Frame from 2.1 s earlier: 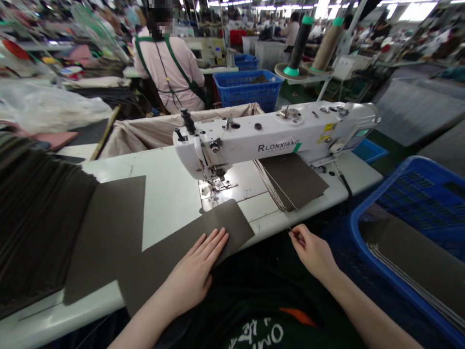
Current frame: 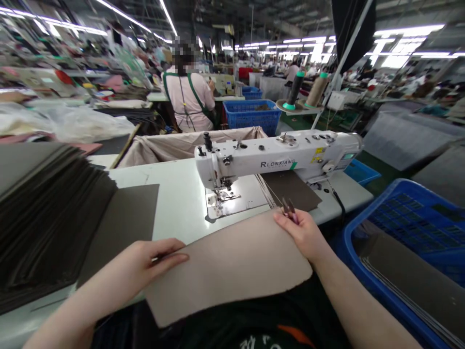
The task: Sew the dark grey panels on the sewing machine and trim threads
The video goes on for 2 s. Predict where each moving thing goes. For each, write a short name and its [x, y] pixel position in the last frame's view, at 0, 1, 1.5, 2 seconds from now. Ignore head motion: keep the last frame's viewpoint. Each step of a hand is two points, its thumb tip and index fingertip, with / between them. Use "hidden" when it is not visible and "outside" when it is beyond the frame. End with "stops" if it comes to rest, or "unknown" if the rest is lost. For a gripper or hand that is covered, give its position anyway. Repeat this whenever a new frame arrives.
dark grey panel with beige back: [229, 266] [218, 282] [82, 263] outside
metal thread snips: [289, 210] [293, 207] [269, 217] [260, 236]
left hand: [187, 260]/[187, 259] [150, 263]/[154, 260] unknown
right hand: [276, 217]/[277, 227] [278, 215]/[280, 219] [257, 225]/[252, 225] [252, 233]/[247, 228]

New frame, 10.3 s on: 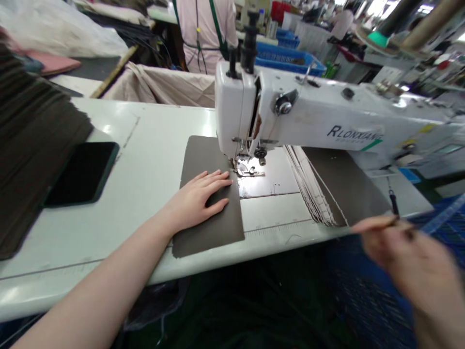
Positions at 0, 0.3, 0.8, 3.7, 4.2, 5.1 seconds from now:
dark grey panel: [209, 194] [208, 194] [208, 192] [193, 183] [182, 191] [180, 190]
metal thread snips: hidden [250, 211] [243, 203] hidden hidden [232, 192]
left hand: [228, 202]/[234, 183] [227, 201]/[235, 183] [225, 199]/[235, 185] [211, 205]/[213, 182] [201, 216]/[203, 191] [197, 219]/[200, 195]

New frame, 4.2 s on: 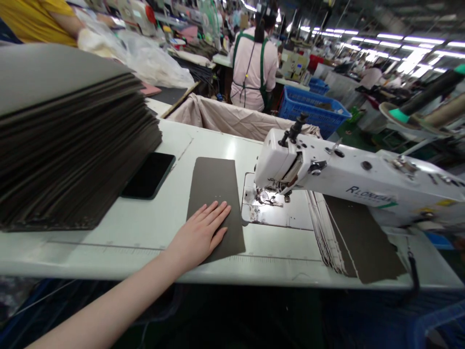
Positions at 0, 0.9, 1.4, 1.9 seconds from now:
metal thread snips: hidden [255, 216] [246, 215] [245, 215]

